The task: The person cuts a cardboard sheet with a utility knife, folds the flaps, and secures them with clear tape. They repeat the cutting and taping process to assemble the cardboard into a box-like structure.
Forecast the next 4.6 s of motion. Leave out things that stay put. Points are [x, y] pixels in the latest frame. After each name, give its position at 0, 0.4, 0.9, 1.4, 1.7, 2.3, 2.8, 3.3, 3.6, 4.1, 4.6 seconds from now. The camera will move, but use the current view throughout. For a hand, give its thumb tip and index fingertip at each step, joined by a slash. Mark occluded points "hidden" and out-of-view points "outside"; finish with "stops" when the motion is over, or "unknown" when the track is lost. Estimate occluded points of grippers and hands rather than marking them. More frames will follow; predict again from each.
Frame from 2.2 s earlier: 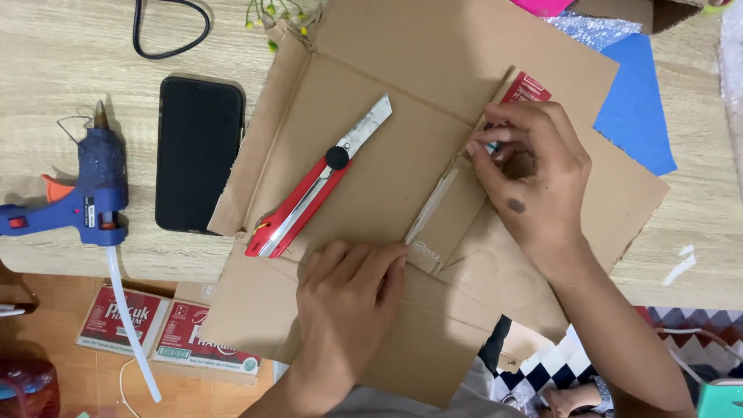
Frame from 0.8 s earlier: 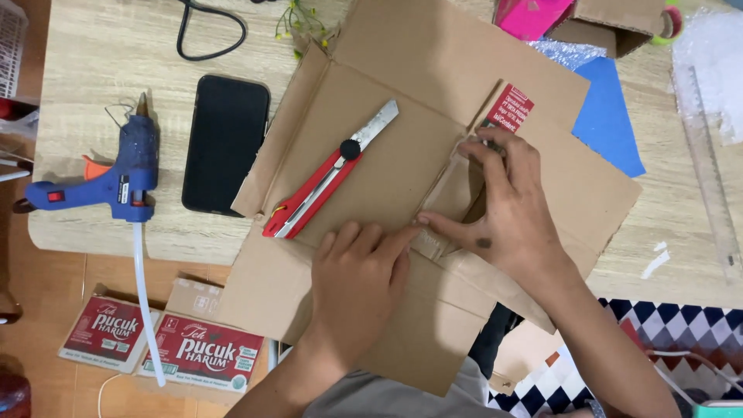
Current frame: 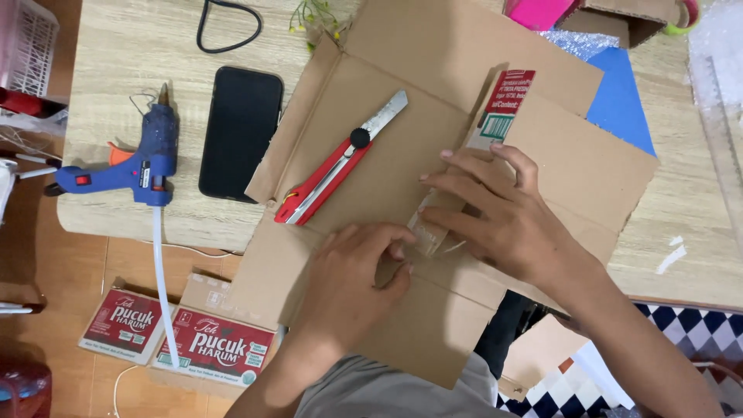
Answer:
cardboard piece with red printed label: [540, 186] [553, 172] [580, 190] [730, 194] [496, 194] [473, 173] [489, 174] [446, 157] [441, 147] stops
strip of clear tape: [431, 197] [461, 200] [532, 234] [551, 261] [557, 269] [551, 262] [554, 249] [516, 222] [509, 210] stops
left hand: [405, 271]/[412, 243] [446, 276]/[435, 214] [546, 300]/[507, 204] [581, 330]/[696, 244] [518, 276]/[557, 245] [488, 297]/[518, 234] [526, 239]/[547, 191] [488, 215]/[514, 154] [492, 209]/[522, 146] [492, 208]/[524, 151] [488, 209]/[521, 152]
right hand: [459, 208]/[429, 214] [507, 191]/[466, 196] [588, 292]/[538, 214] outside [597, 216]/[602, 205] [570, 236]/[566, 224] [562, 256]/[564, 217] [536, 224]/[530, 195] [541, 227]/[524, 194] [505, 244]/[518, 198] [505, 244]/[517, 198]

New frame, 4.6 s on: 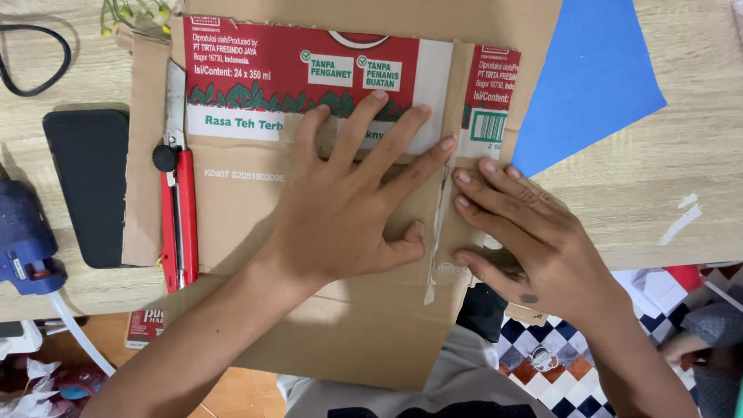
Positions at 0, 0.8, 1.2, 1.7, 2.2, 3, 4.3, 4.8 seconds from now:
cardboard piece with red printed label: [346, 153] [345, 157] [346, 156] [343, 156] [342, 156] [340, 165] outside [362, 288]
right hand: [453, 254]/[458, 200] [454, 218]/[458, 163] [440, 242]/[450, 190] [428, 316]/[435, 298] [428, 315]/[436, 306] [476, 278]/[483, 250] outside [480, 214]/[494, 162]

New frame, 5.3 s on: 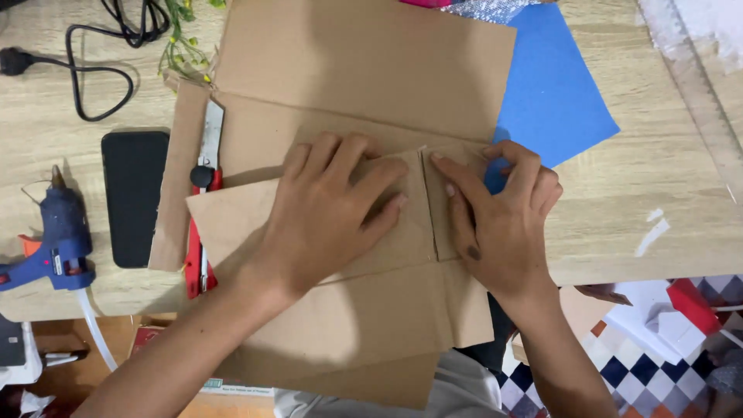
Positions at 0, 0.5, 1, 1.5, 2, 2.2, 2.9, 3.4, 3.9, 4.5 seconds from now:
cardboard piece with red printed label: [354, 261] [353, 252] [366, 257] [367, 262] [366, 264] [366, 265] [349, 253] [348, 247] stops
left hand: [396, 191]/[394, 177] [408, 199]/[406, 167] [414, 200]/[417, 167] [411, 205]/[410, 166] [418, 201]/[404, 157] [418, 197]/[407, 159] [435, 242]/[383, 144] [435, 240]/[378, 135] [431, 239]/[414, 157] [431, 243]/[408, 164]
right hand: [461, 185]/[437, 159] [461, 184]/[437, 159] [469, 174]/[441, 156] [462, 174]/[444, 157] [461, 174]/[441, 161] [460, 174]/[438, 159] [447, 181]/[419, 142] [448, 178]/[416, 145] [445, 148]/[414, 130] [419, 109]/[392, 117]

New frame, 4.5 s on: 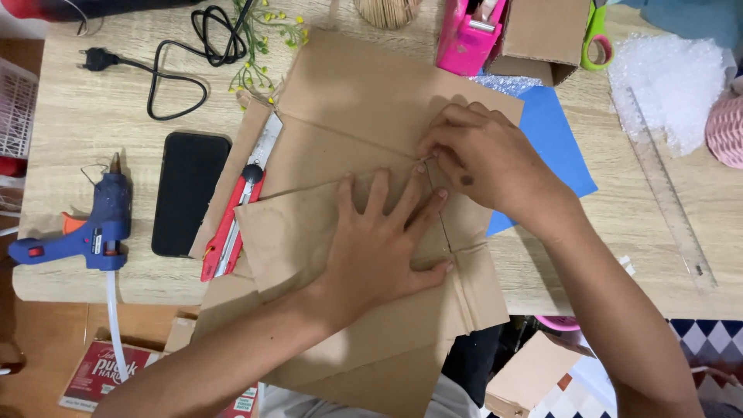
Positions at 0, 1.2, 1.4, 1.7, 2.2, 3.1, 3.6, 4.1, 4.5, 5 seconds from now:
cardboard piece with red printed label: [377, 261] [375, 264] [375, 271] [380, 283] [506, 332] [428, 202] [416, 177] [415, 175] stops
left hand: [451, 264]/[440, 195] [452, 262]/[438, 196] [451, 262]/[434, 198] [414, 212]/[404, 165] [598, 187]/[559, 179] [446, 273]/[457, 223] [431, 262]/[471, 209] [422, 272]/[454, 237] [454, 259]/[465, 192] [446, 248]/[466, 193]
right hand: [450, 153]/[427, 156] [452, 186]/[418, 161] [463, 184]/[430, 148] [454, 182]/[440, 138] [640, 211]/outside [501, 243]/[501, 217] [475, 247]/[483, 197] [474, 246]/[481, 199] [447, 266]/[480, 201] [463, 261]/[480, 218]

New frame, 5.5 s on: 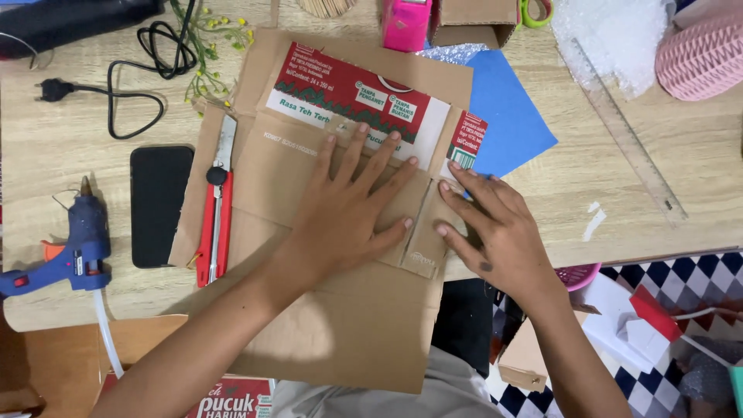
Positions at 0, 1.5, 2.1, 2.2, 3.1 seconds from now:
strip of clear tape: hidden hidden outside [425, 0] [409, 86]
left hand: [413, 217]/[417, 160] [399, 163]/[406, 142] outside/[401, 12] outside/[408, 21] [399, 119]/[388, 145]
right hand: [438, 227]/[440, 187] [447, 160]/[440, 135] [425, 22]/[422, 23] [426, 21]/[420, 25] [434, 28]/outside

